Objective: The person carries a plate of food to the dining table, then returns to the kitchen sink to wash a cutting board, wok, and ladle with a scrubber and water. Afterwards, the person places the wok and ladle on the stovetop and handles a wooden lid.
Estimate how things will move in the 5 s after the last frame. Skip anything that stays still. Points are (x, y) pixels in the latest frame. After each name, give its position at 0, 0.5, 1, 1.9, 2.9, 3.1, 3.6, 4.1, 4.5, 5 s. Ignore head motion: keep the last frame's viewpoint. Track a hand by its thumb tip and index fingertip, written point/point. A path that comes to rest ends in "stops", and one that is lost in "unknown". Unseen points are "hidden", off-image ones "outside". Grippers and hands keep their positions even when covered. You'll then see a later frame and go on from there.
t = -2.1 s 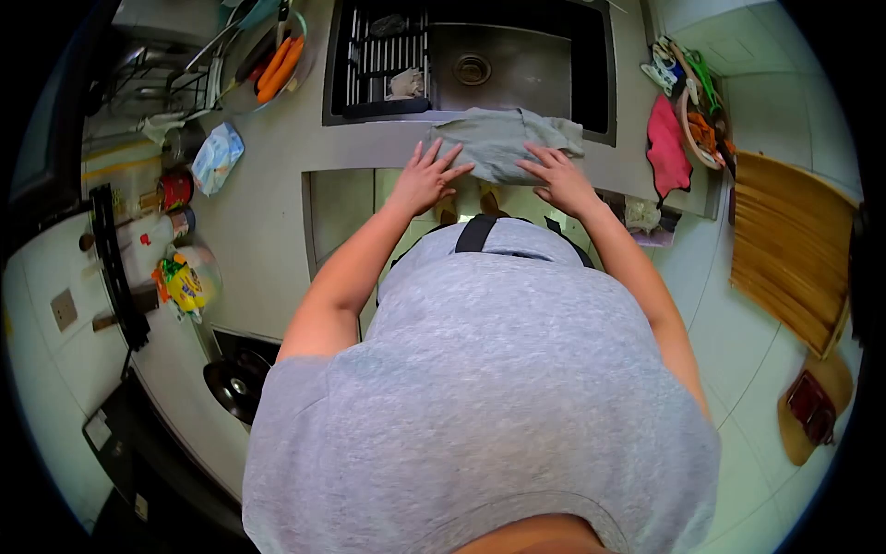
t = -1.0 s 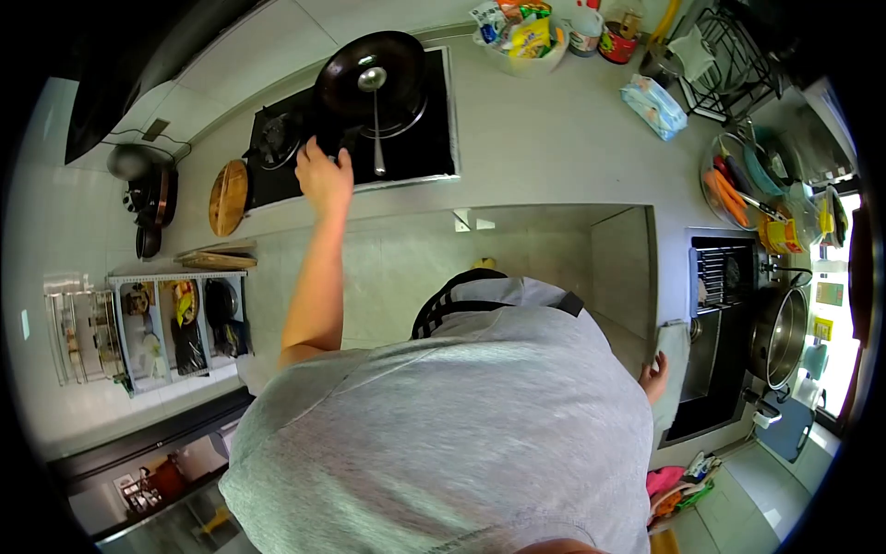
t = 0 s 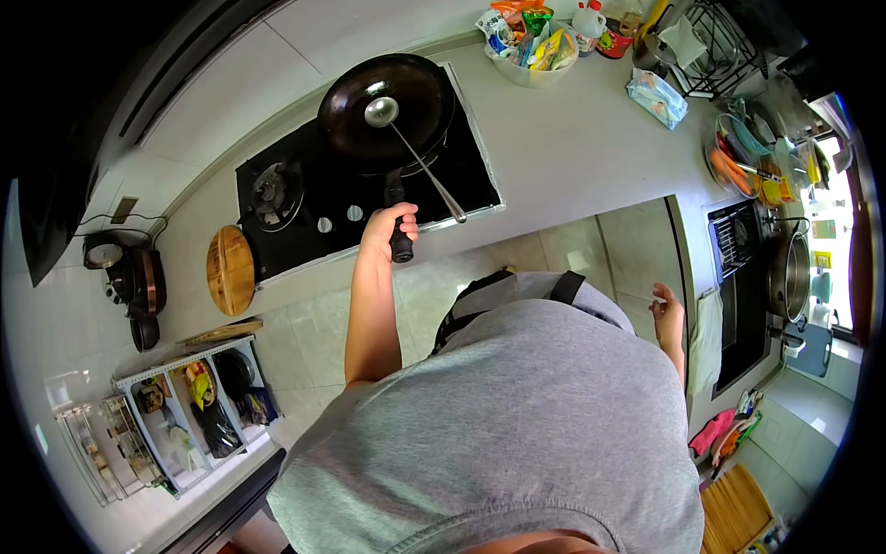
black wok: (386, 114) (386, 118) (492, 100) (745, 271) (752, 351) stops
left hand: (415, 207)/(404, 211) (411, 215)/(402, 219) (487, 235)/(474, 237) (736, 332)/(733, 328) (745, 387)/(745, 381) (745, 387)/(745, 382) (744, 389)/(743, 385) (743, 388)/(742, 386) (740, 388)/(739, 385) (733, 391)/(733, 387)
right hand: (659, 306)/(657, 286) (654, 300)/(652, 280) (657, 307)/(655, 288) (751, 391)/(758, 382) (774, 362)/(785, 346) (772, 351)/(785, 339) (781, 340)/(782, 337) (782, 340)/(783, 336) (785, 341)/(785, 338) (775, 373)/(780, 369)

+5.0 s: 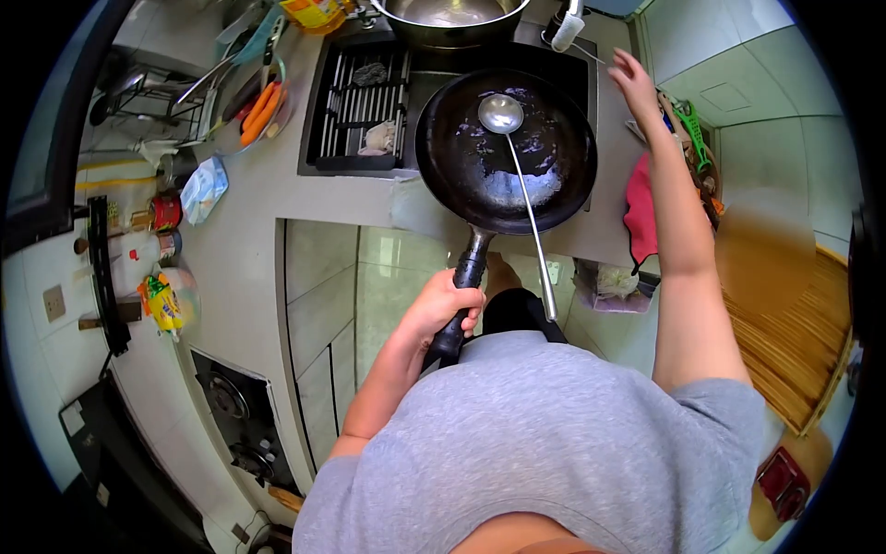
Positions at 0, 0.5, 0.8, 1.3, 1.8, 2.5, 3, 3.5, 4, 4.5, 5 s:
black wok: (505, 151) (367, 266) (277, 344) (227, 424) (215, 425) (210, 412) (203, 406) stops
left hand: (484, 301)/(478, 296) (369, 427)/(365, 423) (335, 471)/(333, 470) (278, 490)/(280, 490) (248, 473)/(251, 474) (243, 461)/(248, 458) (240, 472)/(246, 472) (224, 433)/(216, 428) (316, 260)/(310, 243) (365, 95)/(372, 60) (365, 82)/(363, 69)
right hand: (609, 69)/(614, 50) (570, 269)/(568, 241) (464, 275)/(453, 254) (345, 315)/(336, 302) (343, 360)/(333, 344) (364, 367)/(357, 355) (391, 352)/(386, 341) (463, 290)/(451, 276) (505, 252)/(494, 239) (486, 204)/(479, 189) (471, 173)/(466, 162)

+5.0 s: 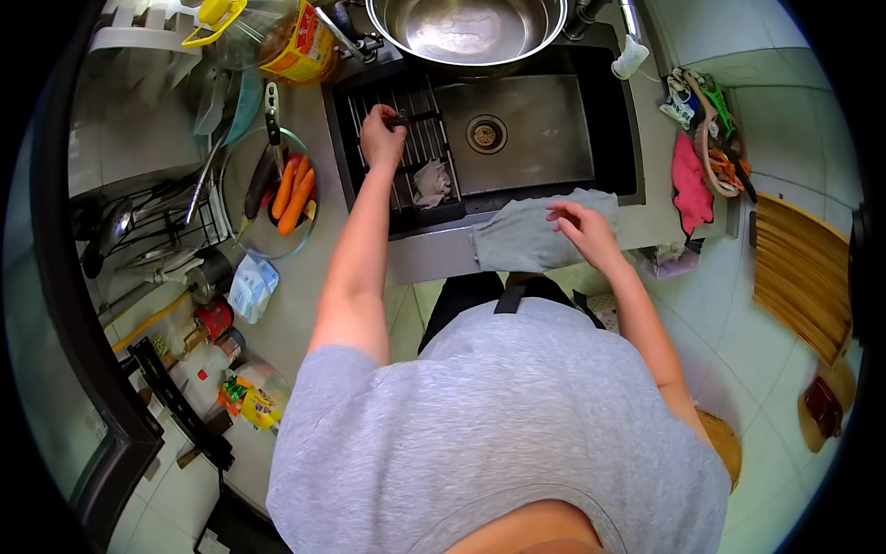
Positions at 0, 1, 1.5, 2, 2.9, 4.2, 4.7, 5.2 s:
steel wool scrubber: (395, 122) outside hidden hidden (251, 52) (356, 509) (322, 487) (332, 481)
right hand: (562, 221)/(552, 208) outside unknown

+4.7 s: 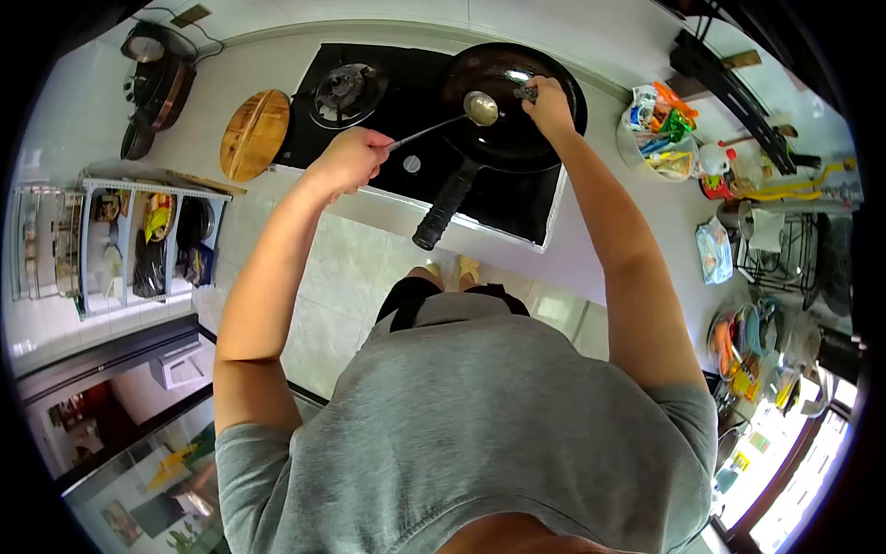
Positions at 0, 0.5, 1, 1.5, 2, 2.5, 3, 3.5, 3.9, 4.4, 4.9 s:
steel wool scrubber: (527, 93) (495, 96) (481, 107) (507, 115) (488, 114) (514, 115) (465, 117) (461, 117) (508, 103) (484, 112) (512, 114)
left hand: (388, 152)/(394, 151) (378, 143)/(383, 149) (382, 146)/(389, 143) (382, 145)/(387, 141) (381, 143)/(386, 141) (384, 145)/(390, 140) (400, 139)/(404, 136) (402, 137)/(405, 136) (395, 137)/(399, 134) (374, 141)/(377, 137) (370, 148)/(381, 139)
right hand: (529, 104)/(532, 89) (495, 104)/(495, 91) (490, 115)/(485, 105) (514, 117)/(505, 111) (496, 118)/(493, 108) (515, 120)/(509, 110) (466, 114)/(469, 115) (456, 117)/(461, 115) (509, 103)/(506, 95) (494, 117)/(490, 108) (517, 117)/(511, 114)

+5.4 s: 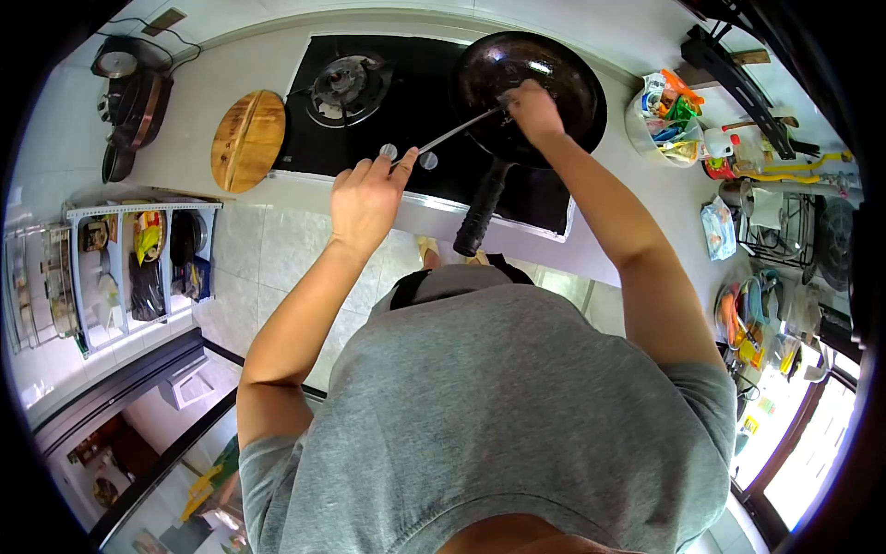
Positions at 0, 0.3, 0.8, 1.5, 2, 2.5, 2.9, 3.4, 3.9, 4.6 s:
long steel ladle: (460, 129) (456, 134) (462, 136) (464, 143) (461, 135) (464, 130) (459, 121) (459, 139) (457, 138) (440, 118)
steel wool scrubber: (508, 101) (518, 103) (510, 97) (513, 94) (510, 88) (533, 97) (542, 109) (530, 92) (515, 99) (521, 93)
left hand: (391, 180)/(414, 149) (382, 186)/(408, 156) (414, 190)/(409, 200) (398, 194)/(380, 208) (388, 200)/(375, 219) (396, 201)/(381, 226) (391, 205)/(384, 231) (389, 208)/(377, 233) (390, 194)/(374, 211) (396, 196)/(387, 218)
right hand: (515, 102)/(514, 95) (523, 106)/(518, 102) (514, 101)/(505, 91) (520, 93)/(506, 85) (516, 88)/(506, 75) (531, 107)/(526, 92) (542, 108)/(537, 96) (534, 95)/(519, 80) (524, 105)/(508, 87) (528, 101)/(515, 95)

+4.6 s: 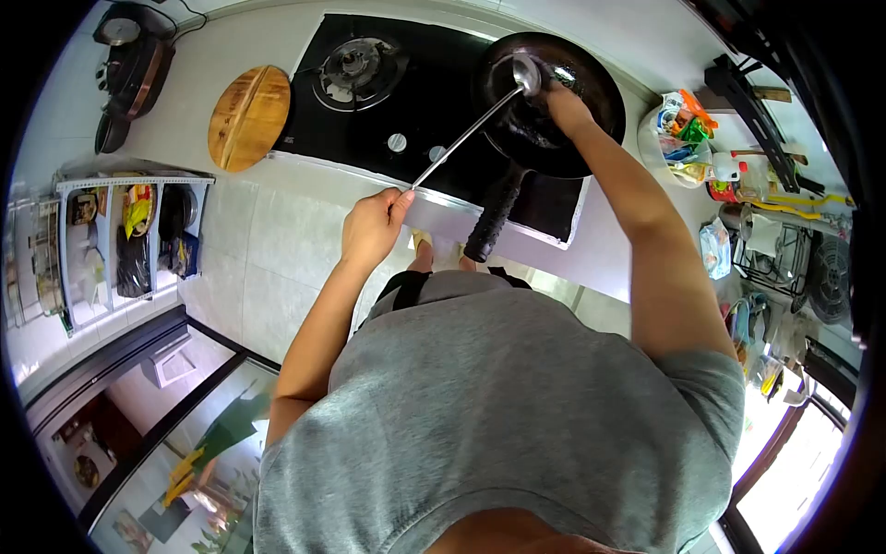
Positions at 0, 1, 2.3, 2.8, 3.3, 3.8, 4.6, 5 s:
long steel ladle: (479, 123) (465, 130) (228, 123) (249, 109) (269, 123) stops
steel wool scrubber: (541, 97) (559, 125) (544, 111) (541, 116) (518, 88) (511, 115) (493, 79) (551, 98)
left hand: (411, 194)/(398, 215) (418, 198)/(407, 217) (260, 150)/(262, 152) (269, 133)/(264, 128) (488, 208)/(495, 227) (492, 216)/(486, 219) stops
right hand: (548, 106)/(535, 98) (564, 120)/(560, 118) (537, 116)/(536, 102) (542, 126)/(536, 110) (529, 97)/(519, 88) (513, 132)/(514, 126) (491, 75)/(494, 72) (551, 107)/(544, 93)

